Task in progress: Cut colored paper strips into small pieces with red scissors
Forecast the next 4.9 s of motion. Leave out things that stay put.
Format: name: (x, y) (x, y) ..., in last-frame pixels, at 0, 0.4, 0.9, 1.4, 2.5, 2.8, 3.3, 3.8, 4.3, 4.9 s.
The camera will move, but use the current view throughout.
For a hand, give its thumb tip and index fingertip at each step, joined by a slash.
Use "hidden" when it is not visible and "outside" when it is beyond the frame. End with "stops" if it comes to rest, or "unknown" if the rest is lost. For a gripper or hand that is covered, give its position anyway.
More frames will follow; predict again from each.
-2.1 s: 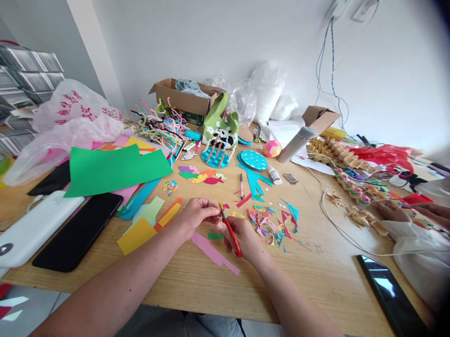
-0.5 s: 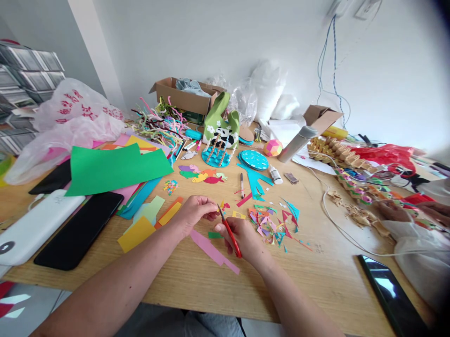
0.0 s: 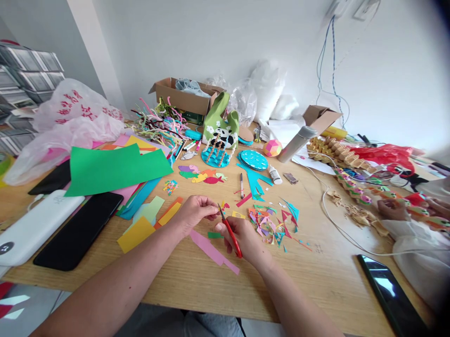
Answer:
red scissors: (229, 230) (230, 230) (230, 230) (238, 225) (243, 217) (238, 222) (239, 220) (252, 216) (261, 214) (248, 234)
narrow yellow paper strip: (238, 215) (238, 215) (238, 215) (238, 215) (238, 215) (238, 215) (238, 215) (220, 209) (225, 209) (227, 206)
small light green paper piece: (219, 208) (219, 208) (219, 208) (216, 208) hidden hidden hidden (187, 206) (187, 206) hidden
left hand: (220, 210)/(219, 210) (220, 211)/(219, 211) (220, 211)/(220, 212) (217, 209)/(216, 210) (210, 210)/(212, 212) (208, 211)/(212, 213) (209, 208)/(214, 207) (227, 220)/(228, 207) (225, 211)/(227, 211) (224, 209)/(222, 209)
right hand: (213, 226)/(224, 237) (213, 225)/(225, 238) (213, 224)/(224, 236) (222, 216)/(233, 230) (245, 214)/(241, 214) (241, 219)/(234, 215) (241, 217)/(235, 214) (242, 211)/(243, 209) (246, 206)/(249, 203) (228, 227)/(241, 240)

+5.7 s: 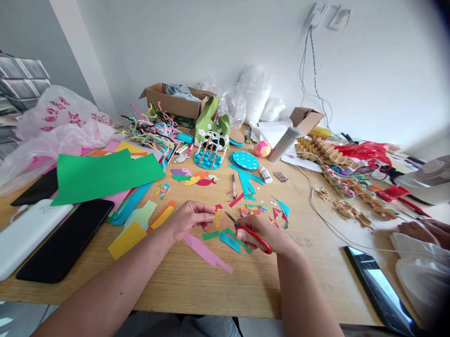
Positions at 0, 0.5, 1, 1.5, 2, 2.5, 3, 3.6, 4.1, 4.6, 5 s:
red scissors: (250, 233) (235, 226) (214, 220) stops
narrow yellow paper strip: (217, 217) (214, 219) (205, 194) (206, 197) (207, 199) stops
left hand: (217, 218)/(216, 216) (211, 205)/(208, 206) (203, 196)/(204, 196) (207, 201)/(209, 201) (208, 203)/(204, 205) stops
right hand: (231, 234)/(247, 244) (220, 220)/(226, 231) (200, 209)/(206, 224) (199, 211)/(206, 223) (199, 214)/(207, 228) stops

